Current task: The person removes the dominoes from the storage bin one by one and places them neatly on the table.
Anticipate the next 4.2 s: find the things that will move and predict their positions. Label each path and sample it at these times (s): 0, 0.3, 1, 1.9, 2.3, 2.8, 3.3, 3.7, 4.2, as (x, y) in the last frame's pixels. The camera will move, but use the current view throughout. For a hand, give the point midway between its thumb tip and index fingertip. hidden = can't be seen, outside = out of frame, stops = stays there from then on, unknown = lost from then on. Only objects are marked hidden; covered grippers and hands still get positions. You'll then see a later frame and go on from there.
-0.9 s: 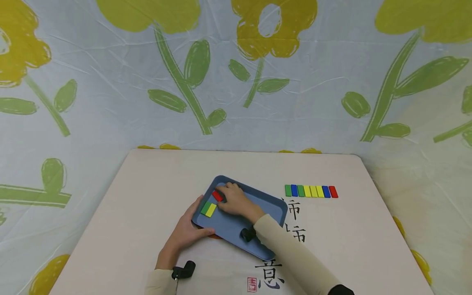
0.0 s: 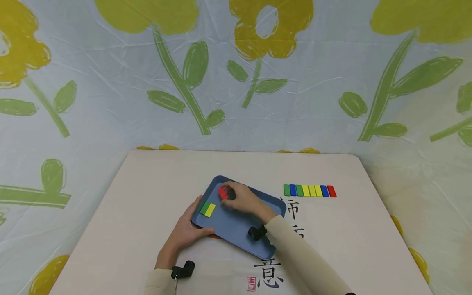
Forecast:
red domino: (223, 193) (231, 191) (266, 185) (320, 189) (334, 190) stops
right hand: (221, 195) (229, 193) (266, 186) (320, 190) (334, 191) (339, 192) (340, 194) (340, 194) (339, 187)

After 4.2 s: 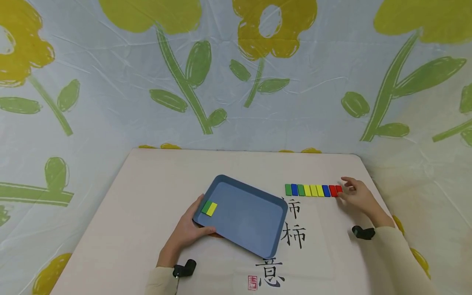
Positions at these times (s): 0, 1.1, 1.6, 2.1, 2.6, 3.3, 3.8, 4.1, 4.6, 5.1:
yellow domino: (212, 209) (212, 209) (212, 209) (212, 209) (215, 205) (215, 205) (220, 199) (229, 191) (255, 181) (277, 182)
right hand: (340, 187) (236, 200) (219, 217) (217, 217) (215, 210) (213, 206) (219, 201) (228, 192) (254, 183) (277, 184)

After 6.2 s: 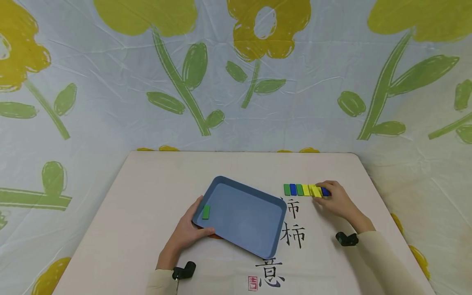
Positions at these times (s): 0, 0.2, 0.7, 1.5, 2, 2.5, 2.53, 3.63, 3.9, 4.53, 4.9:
yellow domino: (316, 191) (323, 191) (333, 189) (343, 189) stops
right hand: (317, 193) (323, 193) (334, 191) (345, 191) stops

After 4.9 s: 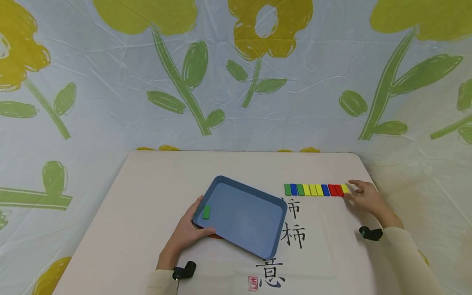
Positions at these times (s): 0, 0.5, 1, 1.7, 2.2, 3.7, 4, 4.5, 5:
right hand: (349, 189) (347, 188) (336, 186) (319, 188) (313, 189) (285, 185) (279, 186) (270, 189) (257, 194)

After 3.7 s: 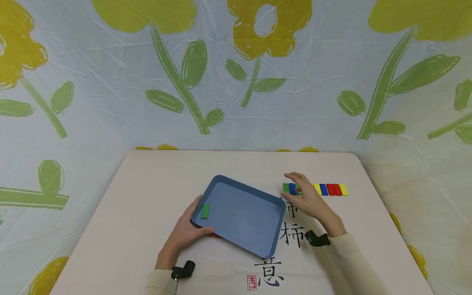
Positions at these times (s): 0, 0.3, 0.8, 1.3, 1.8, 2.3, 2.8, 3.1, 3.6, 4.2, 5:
right hand: (284, 185) (277, 186) (269, 188) (256, 193) (249, 196) (243, 198) (234, 200) (230, 202) (224, 206) (213, 212) (210, 215)

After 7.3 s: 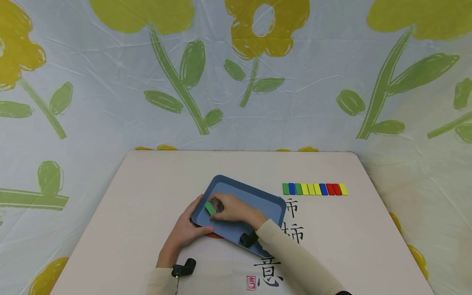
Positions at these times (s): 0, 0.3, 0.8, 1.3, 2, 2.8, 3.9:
green domino: (210, 209) (214, 207) (221, 201) (228, 196) (237, 191) (247, 185) (265, 179)
right hand: (209, 211) (212, 209) (220, 203) (227, 199) (236, 194) (247, 187) (265, 182)

